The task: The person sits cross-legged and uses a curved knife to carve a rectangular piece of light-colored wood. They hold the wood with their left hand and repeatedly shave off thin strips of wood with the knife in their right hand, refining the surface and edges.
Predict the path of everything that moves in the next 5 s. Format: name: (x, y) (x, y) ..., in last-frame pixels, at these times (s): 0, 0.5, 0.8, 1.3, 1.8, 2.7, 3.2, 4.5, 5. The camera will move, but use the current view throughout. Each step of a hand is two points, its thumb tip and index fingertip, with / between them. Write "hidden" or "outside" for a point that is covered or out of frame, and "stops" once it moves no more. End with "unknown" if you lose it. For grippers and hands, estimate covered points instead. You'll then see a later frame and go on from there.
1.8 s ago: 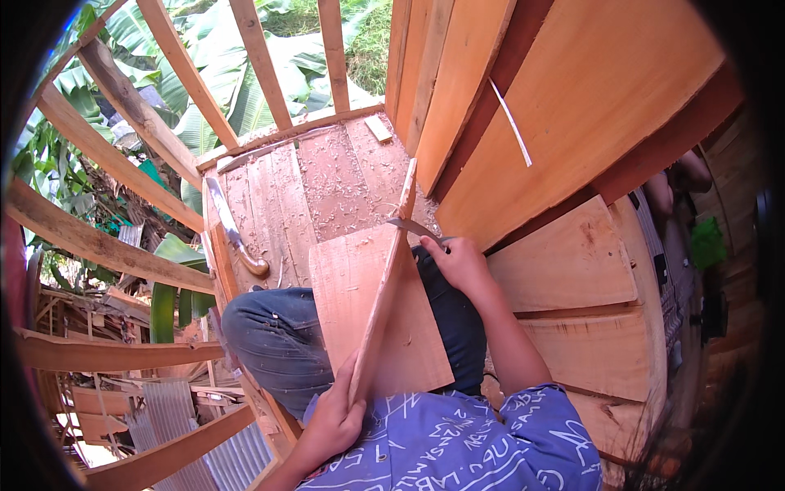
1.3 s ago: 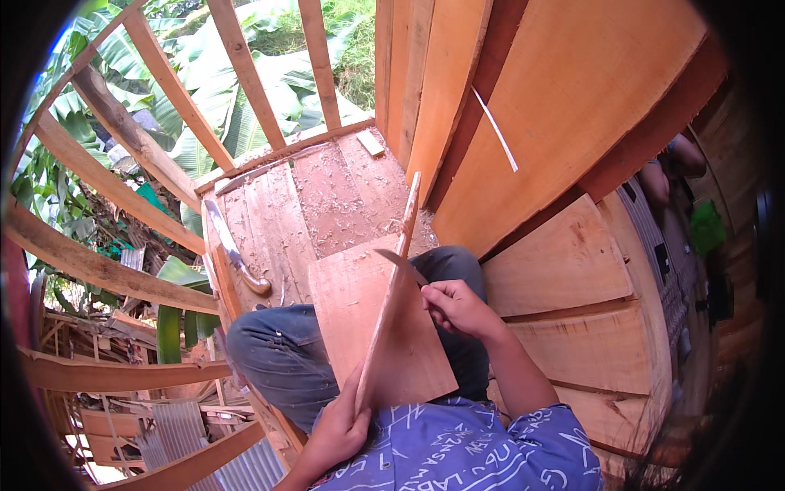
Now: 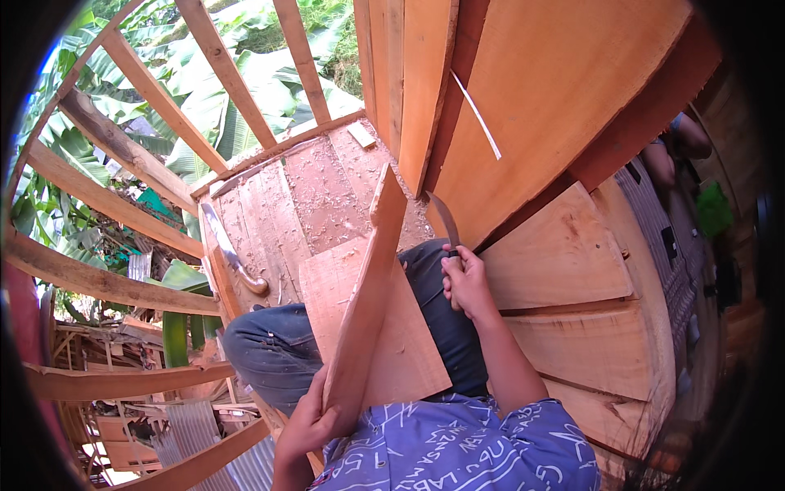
curved carving knife: (451, 233) (407, 289) (413, 261) (403, 284) (419, 261) (415, 257) (390, 275) (410, 306) (438, 268)
left hand: (339, 412)/(332, 364) (332, 412)/(325, 365) (325, 416)/(324, 370) (321, 411)/(319, 366) (319, 409)/(319, 362) (315, 404)/(316, 360) (319, 405)/(319, 359) (312, 411)/(325, 363) (310, 410)/(323, 362)
right hand: (433, 270)/(431, 260) (430, 312)/(407, 308) (429, 283)/(410, 282) (418, 303)/(404, 307) (430, 288)/(425, 298) (422, 282)/(429, 268) (401, 296)/(407, 280) (409, 315)/(432, 319) (436, 282)/(454, 295)

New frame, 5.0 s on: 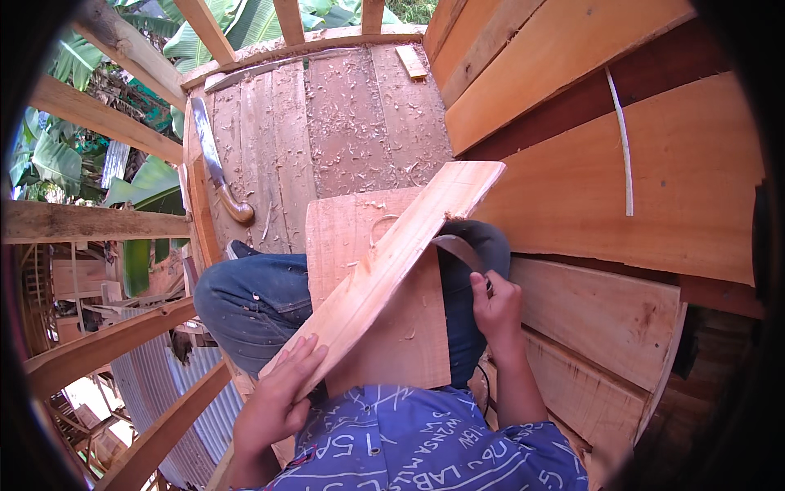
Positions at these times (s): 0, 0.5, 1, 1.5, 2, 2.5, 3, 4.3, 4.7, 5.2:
curved carving knife: (471, 257) (419, 263) (415, 271) (398, 240) (431, 193) (384, 277) (397, 251) (418, 232) (411, 244) (420, 259)
long notched wooden plank: (381, 274) (373, 265) (372, 261) (359, 256) (344, 262) (353, 280) (345, 285) (359, 275) (361, 273) (366, 267)
left hand: (299, 402)/(321, 351) (290, 393)/(313, 341) (285, 389)/(307, 334) (284, 380)/(301, 322) (283, 375)/(297, 317) (272, 395)/(287, 346) (276, 396)/(290, 347) (289, 399)/(299, 354) (293, 408)/(305, 358) (293, 412)/(305, 363)
right hand: (467, 275)/(478, 292) (425, 274)/(450, 285) (419, 281)/(436, 292) (400, 252)/(427, 258) (433, 206)/(456, 226) (387, 294)/(417, 301) (399, 268)/(440, 274) (436, 258)/(444, 265) (432, 264)/(441, 263) (432, 279)/(436, 283)

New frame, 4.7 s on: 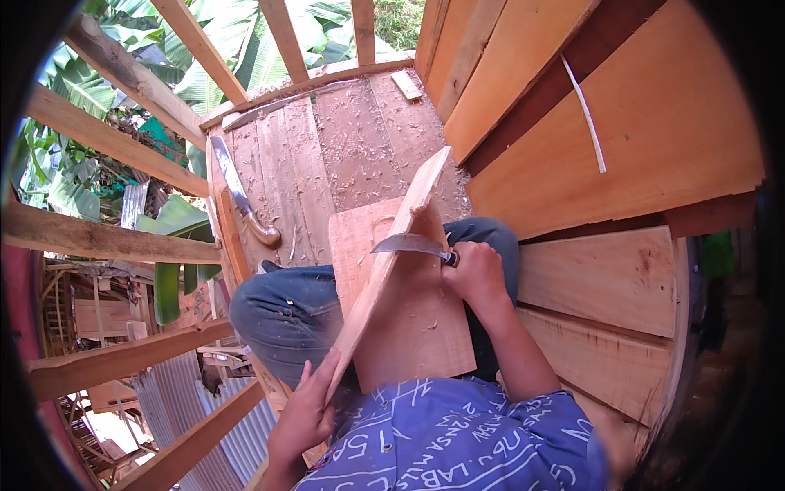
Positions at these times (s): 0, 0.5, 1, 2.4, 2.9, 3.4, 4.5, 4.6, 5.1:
curved carving knife: (426, 245) (435, 257) (434, 269) (434, 244) (438, 244) (432, 247) (422, 238) (420, 237) (396, 272)
long notched wooden plank: (383, 273) (387, 268) (390, 269) (386, 267) (386, 267) (380, 266) (374, 278) (370, 281) (374, 308)
left hand: (326, 406)/(336, 353) (326, 410)/(337, 359) (339, 410)/(350, 360) (326, 413)/(336, 359) (326, 414)/(335, 358) (321, 411)/(330, 356) (311, 409)/(322, 353) (308, 409)/(320, 354) (313, 411)/(323, 362)
right hand: (447, 261)/(456, 261) (448, 273)/(452, 277) (458, 274)/(465, 276) (443, 287)/(444, 273) (447, 283)/(445, 282) (435, 284)/(441, 270) (426, 277)/(434, 272) (424, 275)/(433, 270) (408, 314)/(412, 308)

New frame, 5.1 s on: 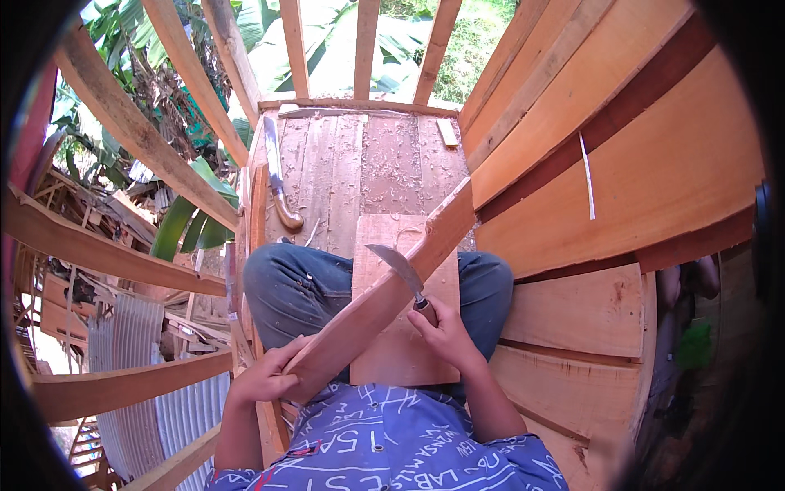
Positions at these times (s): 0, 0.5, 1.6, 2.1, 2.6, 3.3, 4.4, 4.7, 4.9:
curved carving knife: (408, 274) (440, 286) (437, 284) (410, 316) (413, 294) (415, 281) (414, 286) (430, 292) (439, 292)
long notched wooden plank: (383, 298) (391, 296) (383, 296) (384, 303) (383, 302) (386, 297) (393, 296) (402, 303) (407, 304)
left hand: (296, 382)/(320, 337) (295, 385)/(327, 340) (285, 372)/(301, 331) (288, 380)/(309, 338) (301, 386)/(312, 340) (317, 383)/(320, 343) (321, 381)/(326, 345) (325, 394)/(331, 353) (330, 399)/(337, 356)
right hand: (411, 312)/(413, 310) (453, 315)/(450, 312) (439, 320)/(443, 308) (422, 337)/(427, 338) (417, 306)/(436, 322) (414, 290)/(445, 305) (418, 293)/(445, 313) (430, 300)/(462, 313) (440, 297)/(474, 312)

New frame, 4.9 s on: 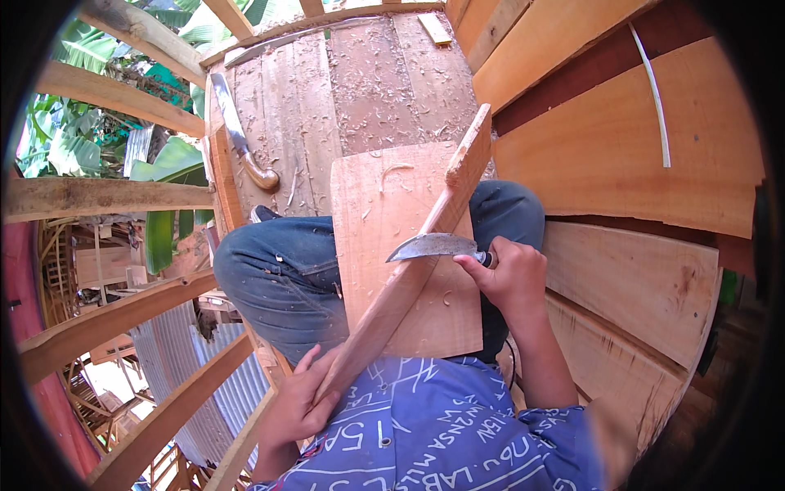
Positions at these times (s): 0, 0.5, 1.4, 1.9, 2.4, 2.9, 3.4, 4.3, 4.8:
curved carving knife: (451, 245) (492, 199) (425, 252) (477, 192) (452, 230) (430, 260) (465, 193) (433, 226) (443, 172)
long notched wooden plank: (412, 268) (416, 270) (405, 253) (411, 258) (350, 246) (368, 245) (370, 242) (371, 235) (365, 232)
left hand: (338, 398)/(336, 349) (340, 399)/(345, 352) (334, 391)/(334, 340) (343, 396)/(346, 346) (303, 394)/(319, 353) (317, 395)/(330, 346) (320, 397)/(334, 347) (318, 398)/(330, 347) (322, 399)/(328, 344)
right hand: (452, 256)/(498, 266) (487, 209)/(525, 230) (429, 266)/(464, 273) (474, 204)/(503, 234) (452, 254)/(470, 271) (427, 273)/(462, 277) (456, 210)/(494, 220) (423, 237)/(473, 242) (432, 186)/(474, 200)

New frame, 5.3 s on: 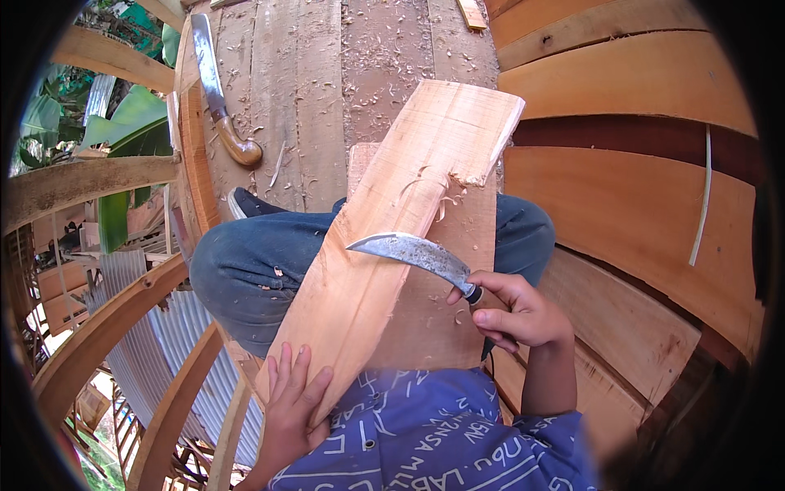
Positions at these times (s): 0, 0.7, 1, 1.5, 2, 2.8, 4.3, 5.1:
curved carving knife: (437, 260) (431, 281) (458, 232) (445, 196) (549, 152) (445, 255) (438, 277) (449, 249)
long notched wooden plank: (380, 233) (372, 233) (366, 226) (352, 213) (315, 204) (364, 220) hidden (382, 236)
left hand: (320, 418)/(331, 371) (315, 417)/(324, 368) (299, 415)/(306, 363) (263, 415)/(272, 356) (253, 406)/(250, 345) (309, 414)/(308, 355) unknown
right hand: (478, 307)/(458, 293) (468, 296)/(459, 289) (467, 282)/(466, 288) (452, 252)/(451, 247) (501, 209)/(500, 208) (442, 290)/(454, 289) (436, 287)/(467, 290) (451, 263)/(500, 271)

